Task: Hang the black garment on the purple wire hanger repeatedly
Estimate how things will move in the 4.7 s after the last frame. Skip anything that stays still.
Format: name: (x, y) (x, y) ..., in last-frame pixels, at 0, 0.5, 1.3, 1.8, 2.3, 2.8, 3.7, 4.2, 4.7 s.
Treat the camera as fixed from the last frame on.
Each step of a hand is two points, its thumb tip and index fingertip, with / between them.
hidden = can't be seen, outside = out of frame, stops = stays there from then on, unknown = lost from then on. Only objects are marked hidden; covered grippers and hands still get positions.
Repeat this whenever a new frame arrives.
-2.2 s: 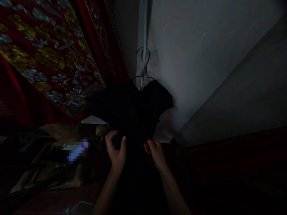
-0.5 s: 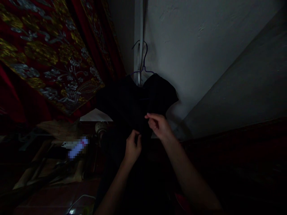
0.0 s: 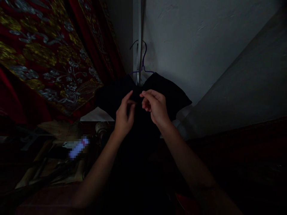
black garment: (138, 134) (136, 134) (127, 136) (135, 163) (135, 155) (128, 147) (135, 147) (142, 141) (140, 137)
left hand: (135, 107)/(133, 96) (137, 93)/(137, 94) (90, 102)/(93, 107) (136, 120)/(136, 122) (139, 130)/(139, 135) (112, 124)/(110, 126) (115, 87)/(123, 79) (111, 79)/(113, 82) (108, 87)/(109, 88)
right hand: (141, 91)/(141, 97) (139, 93)/(142, 101) (136, 124)/(138, 129) (140, 133)/(142, 126) (154, 109)/(150, 110) (146, 96)/(151, 103) (164, 98)/(161, 98) unknown

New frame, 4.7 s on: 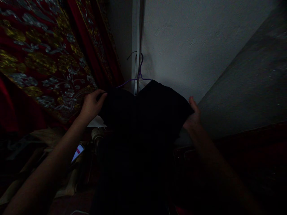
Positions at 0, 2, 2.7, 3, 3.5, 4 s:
left hand: (107, 93)/(108, 94) (139, 128)/(143, 119) (136, 144)/(131, 134) (133, 145)/(125, 134) (136, 146)/(138, 148) (138, 143)/(140, 145)

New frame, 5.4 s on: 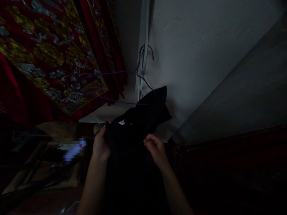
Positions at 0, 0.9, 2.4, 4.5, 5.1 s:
black garment: (132, 152) (140, 171) (137, 146) (141, 137) (136, 155)
purple wire hanger: (134, 80) (134, 80) (143, 84) (137, 76) (129, 118)
right hand: (143, 140)/(146, 146) (164, 144)/(161, 146) (168, 92)/(176, 102) (218, 80)/(184, 80) unknown

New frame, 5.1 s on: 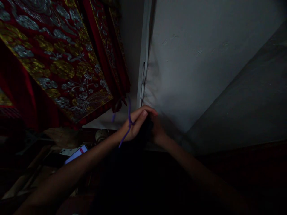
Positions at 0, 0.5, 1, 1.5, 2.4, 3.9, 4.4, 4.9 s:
black garment: (135, 164) (141, 144) (135, 146) (127, 145) (137, 145) (131, 146) (141, 177) (146, 178)
purple wire hanger: (130, 127) (163, 88) (145, 89) stops
left hand: (146, 112)/(157, 115) (114, 118)/(127, 124) (121, 132)/(121, 130) (116, 142)/(112, 139) (141, 152)/(142, 155) (95, 114)/(98, 117) (140, 136)/(142, 140) (156, 158)/(155, 165)

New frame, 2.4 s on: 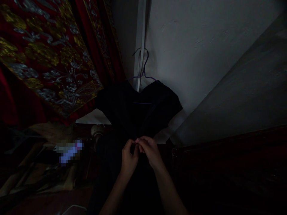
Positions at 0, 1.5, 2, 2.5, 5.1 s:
black garment: (134, 139) (127, 140) (138, 169) (142, 169) (141, 138)
left hand: (137, 145)/(138, 148) (88, 108)/(91, 111) (136, 130)/(138, 133) (152, 150)/(151, 157) (120, 85)/(122, 84)
right hand: (137, 139)/(138, 144) (135, 135)/(137, 140) (135, 144)/(138, 130) (159, 134)/(157, 135) unknown

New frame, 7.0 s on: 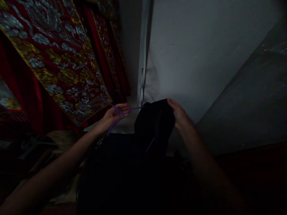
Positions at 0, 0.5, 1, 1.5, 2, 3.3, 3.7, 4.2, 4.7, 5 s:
black garment: (132, 158) (135, 148) (133, 148) (134, 147) (137, 146) (136, 146) (137, 147) (136, 145) (138, 149) (136, 147)
purple wire hanger: (123, 118) (142, 93) stops
right hand: (167, 98)/(165, 102) (186, 107)/(183, 107) (152, 138)/(150, 146) (143, 150)/(142, 159) (142, 148)/(141, 158) (139, 149)/(141, 154) (140, 152)/(139, 157) (144, 101)/(144, 106) (141, 107)/(146, 113) (138, 109)/(142, 114)

